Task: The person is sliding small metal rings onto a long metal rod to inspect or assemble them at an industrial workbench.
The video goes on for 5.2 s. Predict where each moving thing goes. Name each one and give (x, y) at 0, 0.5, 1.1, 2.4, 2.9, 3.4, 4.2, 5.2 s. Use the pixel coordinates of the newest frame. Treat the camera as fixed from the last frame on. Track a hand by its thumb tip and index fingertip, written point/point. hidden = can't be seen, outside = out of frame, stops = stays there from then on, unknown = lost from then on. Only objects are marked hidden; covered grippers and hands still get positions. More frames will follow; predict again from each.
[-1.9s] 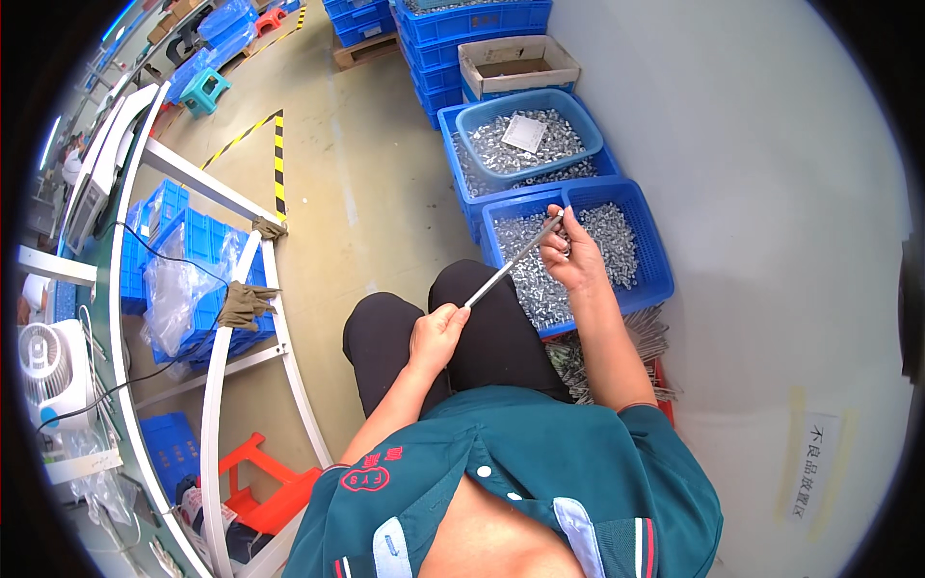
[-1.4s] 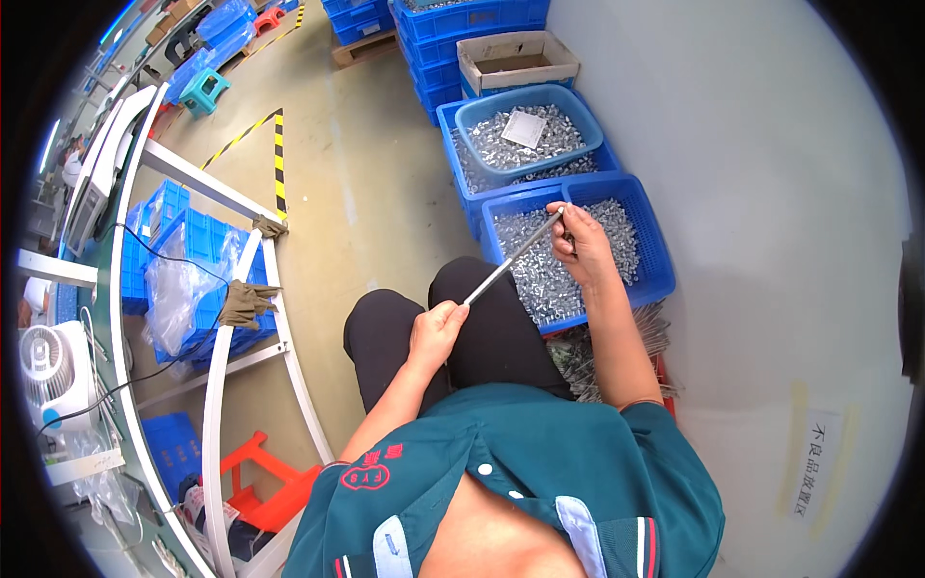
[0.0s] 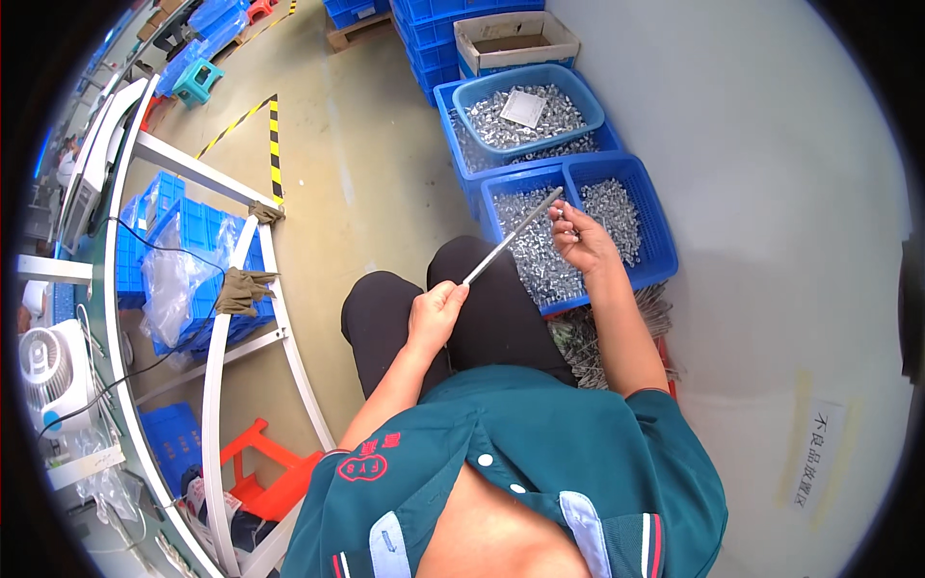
handful of small metal rings: (571, 231) (582, 213) (576, 217) (580, 223) (569, 228) (571, 255) (582, 221) (587, 219)
right hand: (569, 203)/(560, 204) (583, 181)/(572, 183) (574, 179)/(565, 187) (570, 187)/(561, 188) (543, 213)/(544, 217) (563, 231)/(555, 232) (575, 187)/(565, 194) (581, 186)/(570, 192)

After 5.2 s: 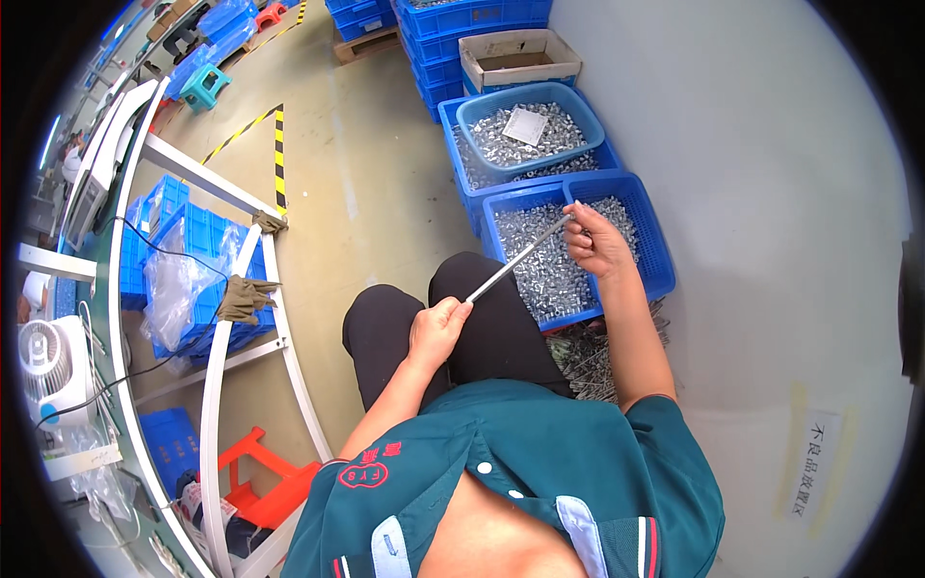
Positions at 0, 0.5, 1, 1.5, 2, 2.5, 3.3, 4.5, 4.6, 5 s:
handful of small metal rings: (585, 236) (583, 232) (579, 228) (543, 252) (555, 266) (576, 236) (561, 262) (573, 225) (573, 225) (557, 256)
right hand: (579, 203)/(569, 209) (566, 208)/(569, 217) (571, 201)/(563, 209) (533, 227)/(535, 239) (551, 251)/(541, 251) (579, 208)/(566, 218) (548, 241)/(540, 239) (563, 204)/(564, 221) (564, 205)/(559, 218) (544, 238)/(534, 237)

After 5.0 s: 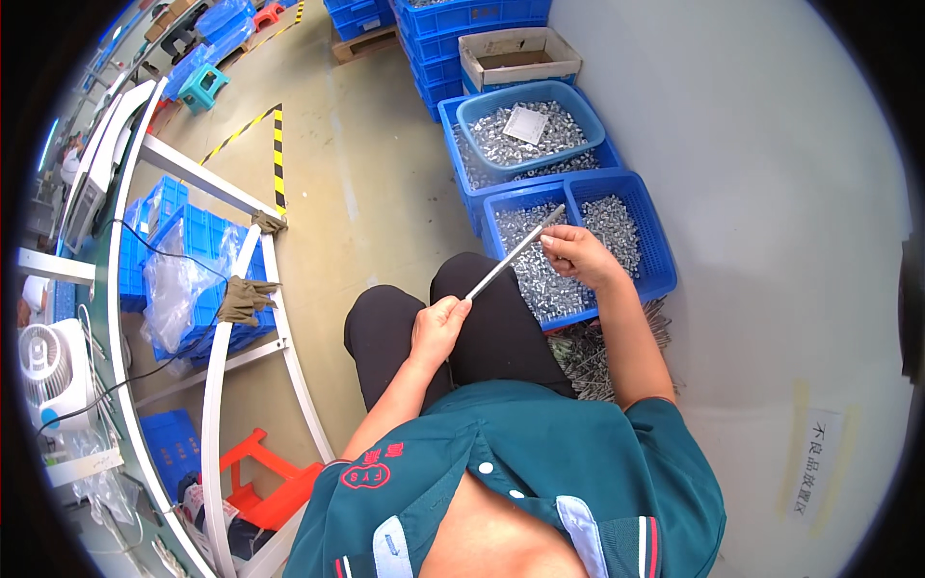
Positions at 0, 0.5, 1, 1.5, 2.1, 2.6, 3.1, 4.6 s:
handful of small metal rings: (561, 256) (580, 241) (577, 222) (573, 254) (574, 231) (578, 230) (556, 253) (555, 257)
right hand: (547, 238)/(537, 237) (578, 211)/(568, 222) (565, 209)/(560, 212) (566, 229)/(560, 228) (582, 195)/(566, 204) (575, 203)/(565, 208) (552, 234)/(535, 227) (553, 241)/(547, 235)

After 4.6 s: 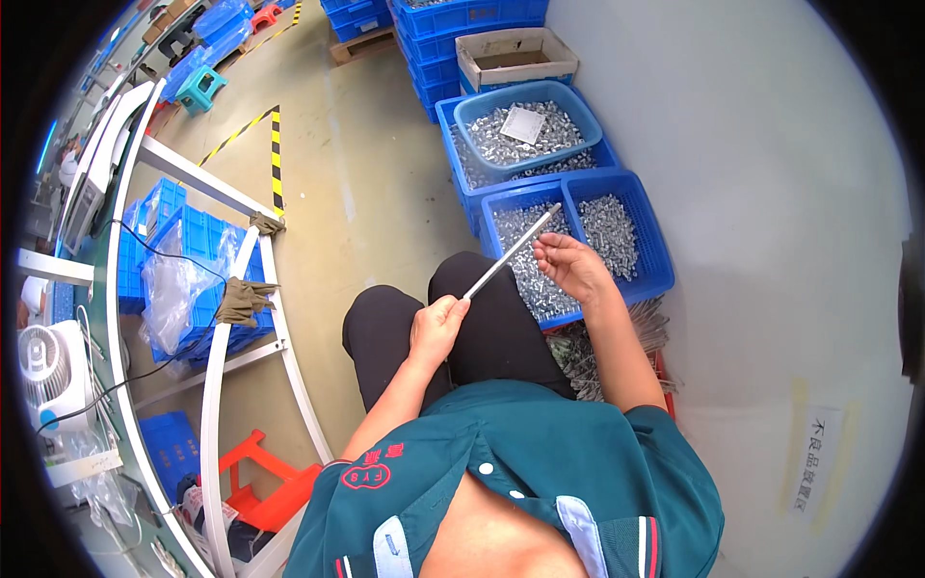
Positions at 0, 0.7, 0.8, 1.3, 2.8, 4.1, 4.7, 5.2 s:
long metal rod: (509, 254) (512, 259) (512, 260) (509, 260) (512, 262) (498, 270) (488, 257) (485, 250)
handful of small metal rings: (551, 256) (573, 220) (569, 215) hidden hidden hidden hidden hidden
left hand: (465, 300)/(451, 319) (467, 302)/(455, 319) (467, 303)/(456, 319) (465, 302)/(454, 319) (469, 306)/(457, 319) (454, 311)/(452, 340) (449, 308)/(451, 332) (448, 306)/(451, 331)
right hand: (548, 240)/(542, 234) (571, 197)/(563, 205) (565, 197)/(563, 209) (556, 198)/(558, 210) (558, 207)/(569, 216) (576, 228)/(569, 231) (531, 248)/(542, 235) (514, 269)/(522, 263)

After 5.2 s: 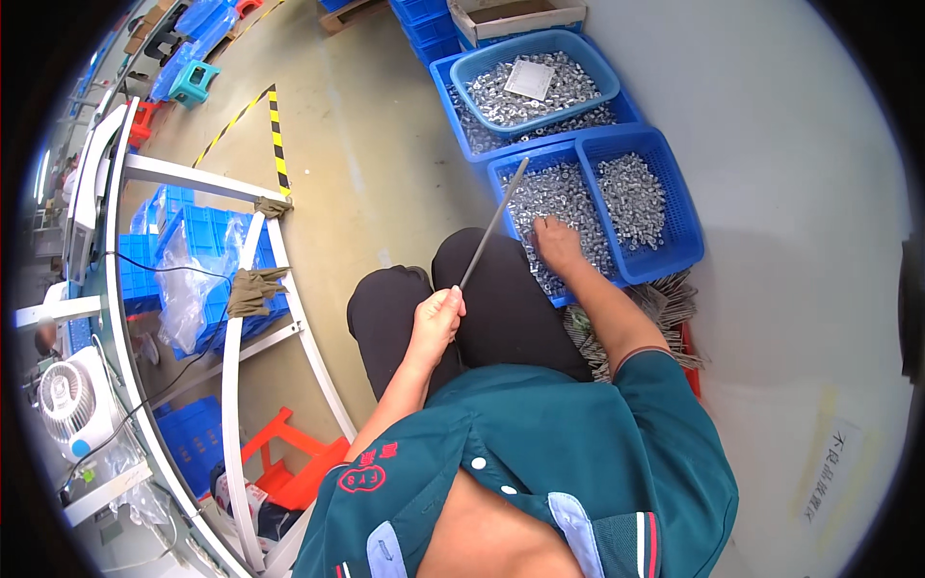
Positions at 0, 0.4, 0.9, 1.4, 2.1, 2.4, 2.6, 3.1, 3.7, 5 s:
long metal rod: (493, 224) (500, 228) (502, 232) (490, 242) (496, 248) (494, 252) (493, 235) (488, 224) (499, 238) (504, 240)
handful of small metal rings: hidden (569, 225) (566, 217) (570, 210) (576, 209) (559, 209) (560, 214) (569, 207) (567, 204) (572, 219)
left hand: (454, 288)/(460, 313) (457, 291)/(459, 315) (462, 292)/(460, 318) (446, 298)/(443, 319) (447, 302)/(441, 314) (458, 305)/(451, 318) stops
right hand: (531, 235)/(540, 228) (559, 202)/(552, 204) (562, 190)/(560, 196) (562, 189)/(553, 184) (554, 190)/(546, 190) (540, 192)/(531, 191) (543, 192)/(524, 185) (557, 178)/(544, 183) (566, 178)/(550, 183) (567, 191)/(552, 189)

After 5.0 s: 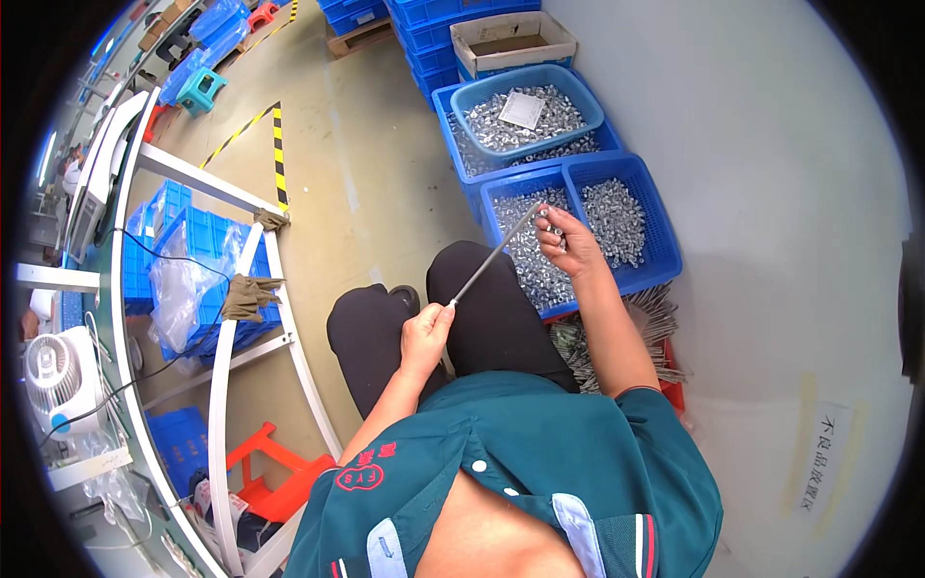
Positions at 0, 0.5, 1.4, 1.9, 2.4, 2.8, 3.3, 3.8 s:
long metal rod: (494, 254) (499, 263) (493, 249) (490, 237) (505, 219) (510, 206) (494, 233) (502, 255)
handful of small metal rings: (556, 236) (569, 227) (564, 212) (567, 211) (539, 232) (526, 259) (552, 245) (562, 227)
left hand: (450, 308)/(441, 324) (452, 311)/(443, 327) (447, 297)/(438, 315) (447, 295)/(441, 313) (460, 277)/(451, 299) (470, 262)/(460, 291) (451, 292)/(445, 320) (456, 303)/(445, 326)
right hand: (552, 210)/(539, 208) (552, 212)/(544, 214) (550, 189)/(532, 197) (553, 186)/(537, 186) (515, 214)/(507, 215) (507, 239)/(498, 243) (542, 224)/(534, 226) (557, 195)/(547, 201)

